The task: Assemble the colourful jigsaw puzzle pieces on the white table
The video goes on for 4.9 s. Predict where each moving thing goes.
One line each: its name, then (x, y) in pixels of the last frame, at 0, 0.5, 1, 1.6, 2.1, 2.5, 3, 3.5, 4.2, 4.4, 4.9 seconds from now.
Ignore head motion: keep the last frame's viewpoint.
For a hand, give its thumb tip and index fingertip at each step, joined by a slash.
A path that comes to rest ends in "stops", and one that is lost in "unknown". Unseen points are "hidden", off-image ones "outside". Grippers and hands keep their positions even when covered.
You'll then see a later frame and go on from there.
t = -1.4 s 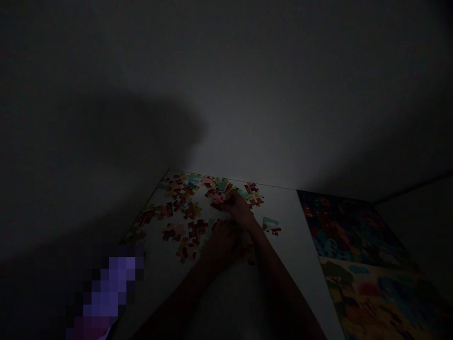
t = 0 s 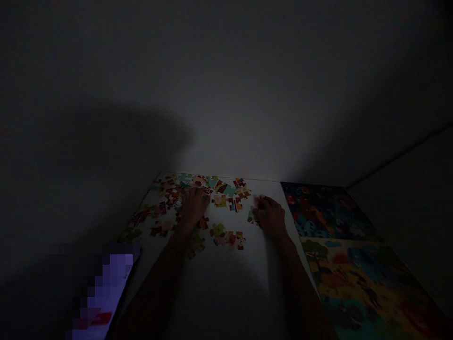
red puzzle piece with white markings: hidden hidden (206, 198) (222, 207) (233, 215) (232, 222) stops
brown and green puzzle piece: (221, 187) (221, 187) (221, 187) (221, 188) (221, 190) (221, 190) (222, 198) (219, 201) (221, 201) (220, 201) (224, 204)
left hand: (207, 197)/(204, 191) (205, 199)/(202, 184) (204, 199)/(205, 184) (219, 201)/(225, 190) (229, 209)/(233, 202) (225, 205)/(227, 196) (220, 202)/(226, 199) (211, 202)/(220, 196) (216, 207)/(216, 193) (214, 206)/(213, 193) (212, 205)/(219, 200)
right hand: (256, 210)/(258, 200) (237, 215)/(237, 206) (228, 218)/(229, 211) (215, 230)/(212, 224) (258, 205)/(254, 201) (255, 206)/(253, 201) (255, 206)/(254, 202) (236, 197)/(234, 189) (259, 192)/(257, 188) (250, 195)/(255, 190) (250, 198)/(252, 191)

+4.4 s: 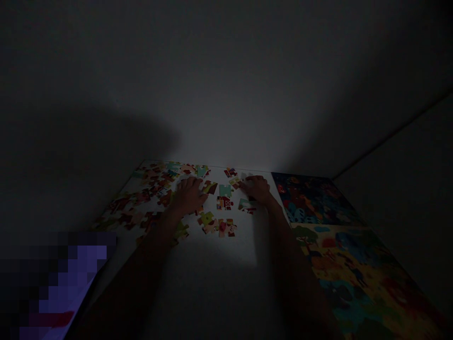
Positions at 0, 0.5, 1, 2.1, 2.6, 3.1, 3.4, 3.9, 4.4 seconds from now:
mint green puzzle piece: (202, 171) (202, 171) (202, 171) (201, 172) (214, 179) (215, 181) hidden hidden hidden
left hand: (203, 195)/(203, 182) (200, 193)/(208, 189) (199, 188)/(200, 178) (196, 186)/(203, 181) (200, 185)/(201, 174) (195, 183)/(198, 174) (197, 184)/(200, 178) (179, 180)/(186, 172) (171, 175)/(170, 172)
right hand: (241, 184)/(246, 180) (240, 187)/(242, 180) (235, 175)/(233, 172) (205, 178)/(206, 169) (223, 187)/(219, 180) (217, 185)/(218, 180) (218, 184)/(220, 184) (218, 184)/(217, 181) (218, 184)/(217, 181)

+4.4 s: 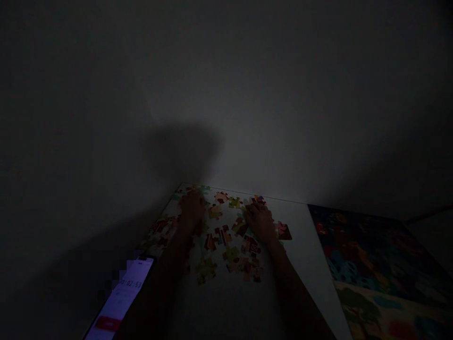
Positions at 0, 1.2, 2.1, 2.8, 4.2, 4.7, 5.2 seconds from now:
mint green puzzle piece: (205, 190) hidden (240, 195) (241, 205) stops
right hand: (246, 212)/(245, 208) (240, 214)/(242, 203) (248, 210)/(245, 210) (259, 210)/(257, 203) (266, 209)/(266, 203) stops

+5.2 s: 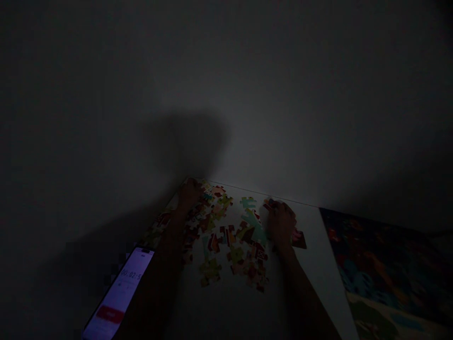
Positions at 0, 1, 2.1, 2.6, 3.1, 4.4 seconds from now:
left hand: (202, 188)/(198, 185) (232, 203)/(232, 203) unknown

